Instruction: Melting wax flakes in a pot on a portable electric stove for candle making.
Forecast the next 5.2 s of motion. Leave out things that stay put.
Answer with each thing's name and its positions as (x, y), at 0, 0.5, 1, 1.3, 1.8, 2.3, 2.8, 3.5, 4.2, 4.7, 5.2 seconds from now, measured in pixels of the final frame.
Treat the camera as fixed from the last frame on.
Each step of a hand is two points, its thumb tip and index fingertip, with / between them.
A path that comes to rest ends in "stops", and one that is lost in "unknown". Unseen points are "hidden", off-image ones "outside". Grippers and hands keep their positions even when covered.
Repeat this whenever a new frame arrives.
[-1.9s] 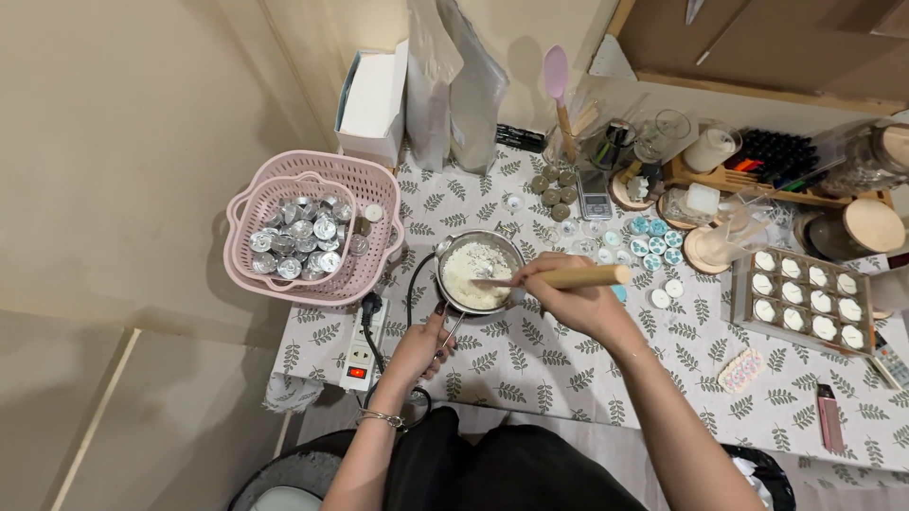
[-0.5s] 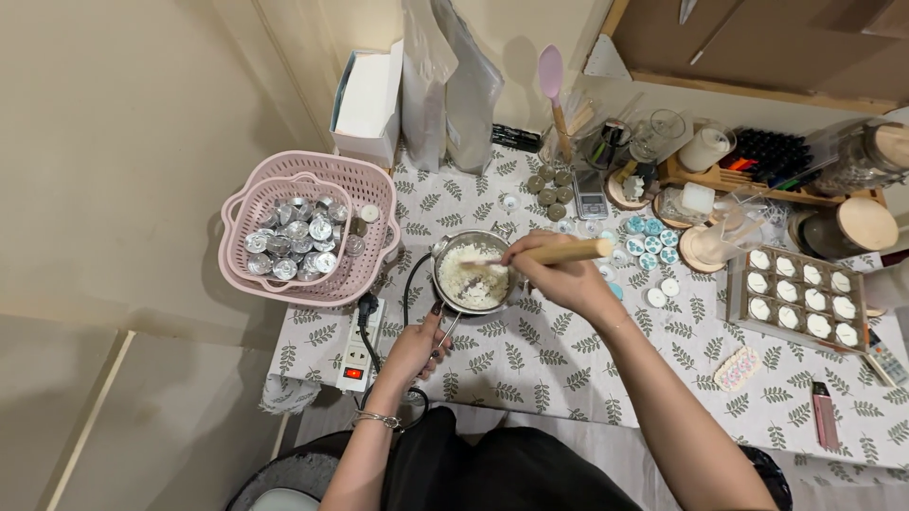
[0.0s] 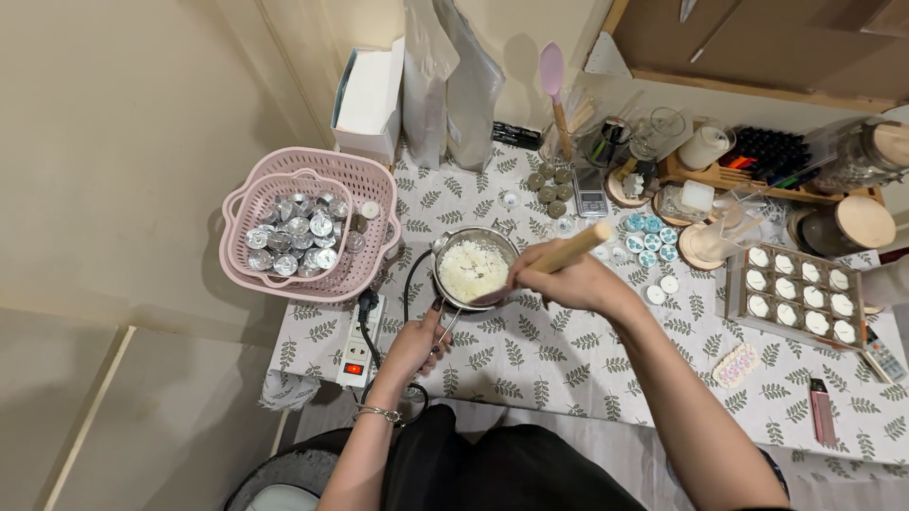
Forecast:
pink silicone spatula with wooden handle: (541, 265) (520, 252) (521, 256) (515, 240) (511, 245) (521, 231) (504, 237) (536, 247) (536, 261) (520, 264) (533, 268)
right hand: (519, 275)/(509, 281) (505, 254)/(495, 257) (503, 265)/(496, 269) (496, 246)/(491, 249) (494, 248)/(485, 254) (501, 238)/(496, 240) (490, 241)/(496, 242) (510, 249)/(513, 255) (510, 253)/(516, 266) (502, 259)/(507, 268) (513, 266)/(516, 273)

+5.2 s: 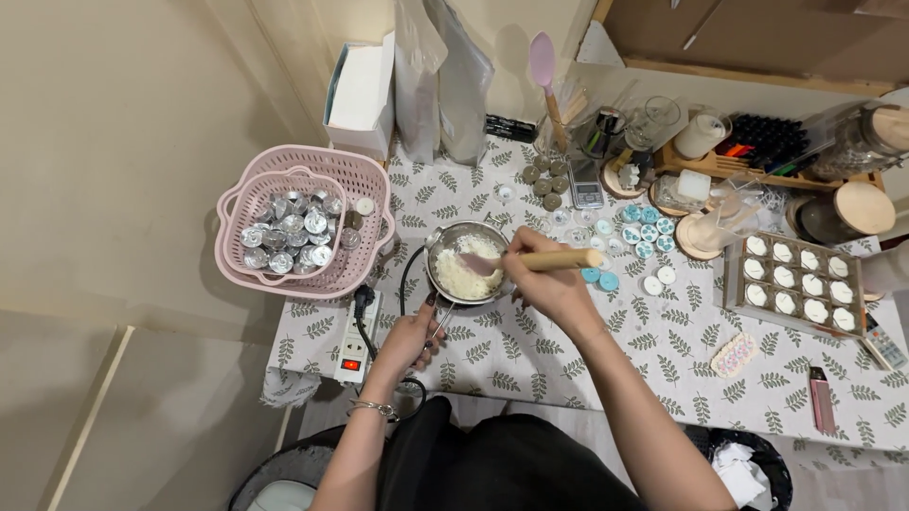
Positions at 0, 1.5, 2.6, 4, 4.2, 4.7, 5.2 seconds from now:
pink silicone spatula with wooden handle: (530, 261) (523, 286) (527, 289) (513, 257) (503, 243) (485, 224) (502, 232)
right hand: (510, 259)/(513, 267) (504, 281)/(501, 278) (519, 288)/(511, 284) (500, 251)/(508, 257) (483, 246)/(498, 248) (468, 236)/(476, 230) (490, 246)/(496, 244)

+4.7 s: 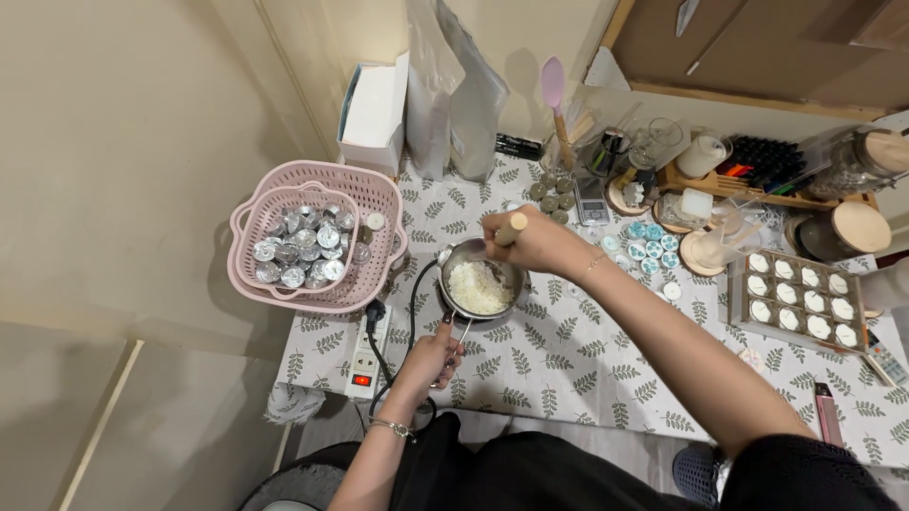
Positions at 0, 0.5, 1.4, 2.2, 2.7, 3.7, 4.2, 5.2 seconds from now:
pink silicone spatula with wooden handle: (504, 238) (520, 247) (491, 245) (525, 228) (493, 252) (551, 261) (545, 263) (533, 274)
right hand: (487, 250)/(495, 244) (508, 260)/(514, 258) (487, 264)/(482, 249) (506, 236)/(514, 230) (484, 262)/(485, 254) (523, 258)/(539, 268) (519, 260)/(534, 268) (511, 274)/(528, 282)

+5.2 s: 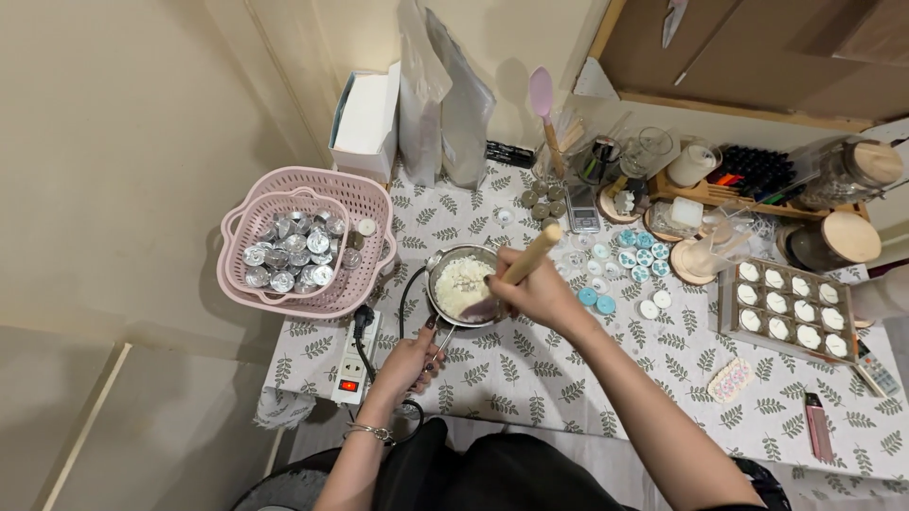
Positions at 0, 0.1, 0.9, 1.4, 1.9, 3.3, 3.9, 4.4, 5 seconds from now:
pink silicone spatula with wooden handle: (513, 277) (512, 271) (521, 266) (527, 251) (526, 260) (496, 250) (506, 252) (523, 262) (512, 260)
right hand: (491, 277)/(508, 285) (486, 273)/(505, 282) (497, 263)/(510, 274) (503, 250)/(516, 261) (505, 252)/(518, 263) (479, 259)/(482, 256) (489, 266)/(486, 264) (502, 267)/(508, 272) (490, 263)/(495, 271)

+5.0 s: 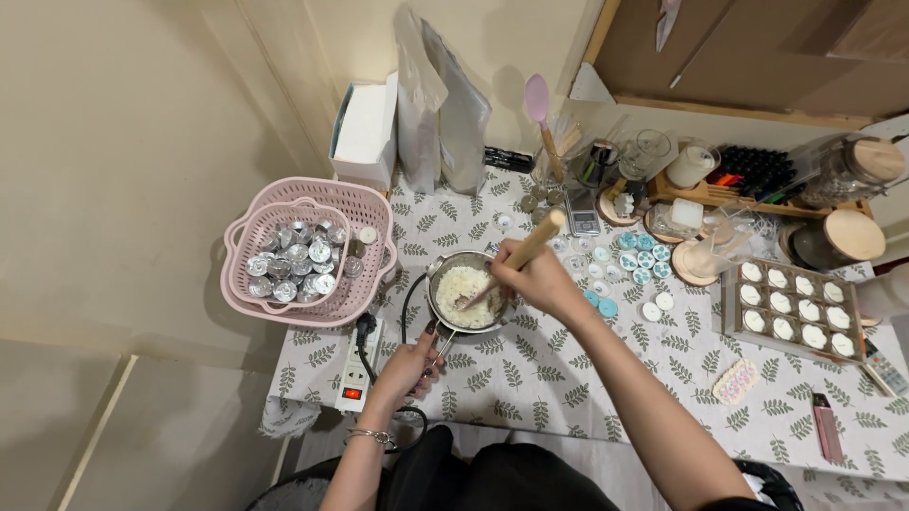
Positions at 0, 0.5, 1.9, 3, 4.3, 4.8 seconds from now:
pink silicone spatula with wooden handle: (513, 264) (517, 257) (541, 305) (525, 311) (538, 306) (519, 308)
left hand: (428, 327)/(435, 365) (429, 327)/(437, 367) (448, 358)/(438, 350) stops
right hand: (491, 267)/(496, 275) (494, 256)/(500, 264) (522, 301)/(526, 306) (511, 306)/(512, 313) (513, 300)/(516, 308) (503, 303)/(506, 308)

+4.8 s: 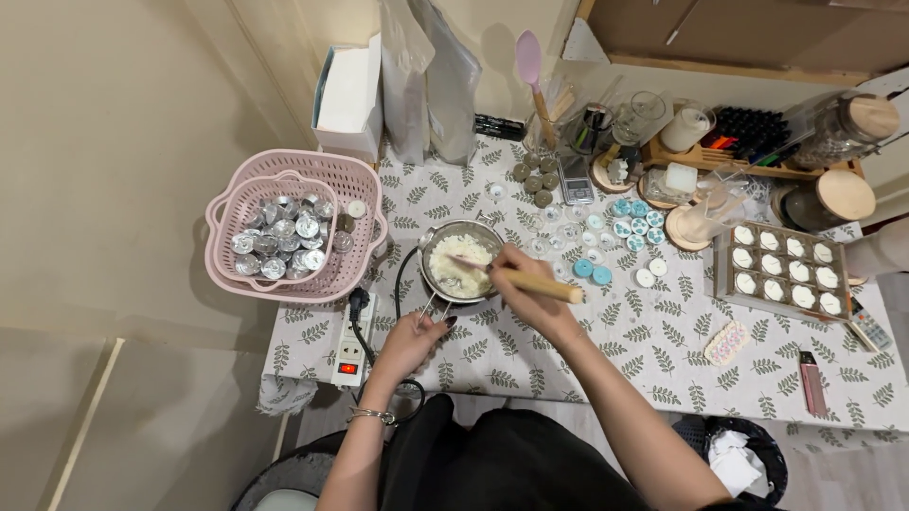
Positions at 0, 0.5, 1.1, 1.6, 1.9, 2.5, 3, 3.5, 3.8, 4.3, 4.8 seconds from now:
pink silicone spatula with wooden handle: (513, 277) (510, 263) (525, 248) (505, 244) (508, 248) (516, 251) (518, 257) (511, 257) (510, 246) (500, 237) (489, 224)
left hand: (445, 326)/(431, 337) (443, 326)/(430, 338) (443, 327)/(428, 338) (434, 316)/(416, 329) stops
right hand: (496, 272)/(499, 277) (492, 263)/(496, 271) (501, 255)/(504, 257) (485, 251)/(487, 253) (487, 254)/(490, 258) (494, 255)/(500, 259) (494, 254)/(503, 260) (488, 249)/(489, 262) (481, 244)/(482, 254) (481, 244)/(484, 253) (474, 243)/(479, 248)

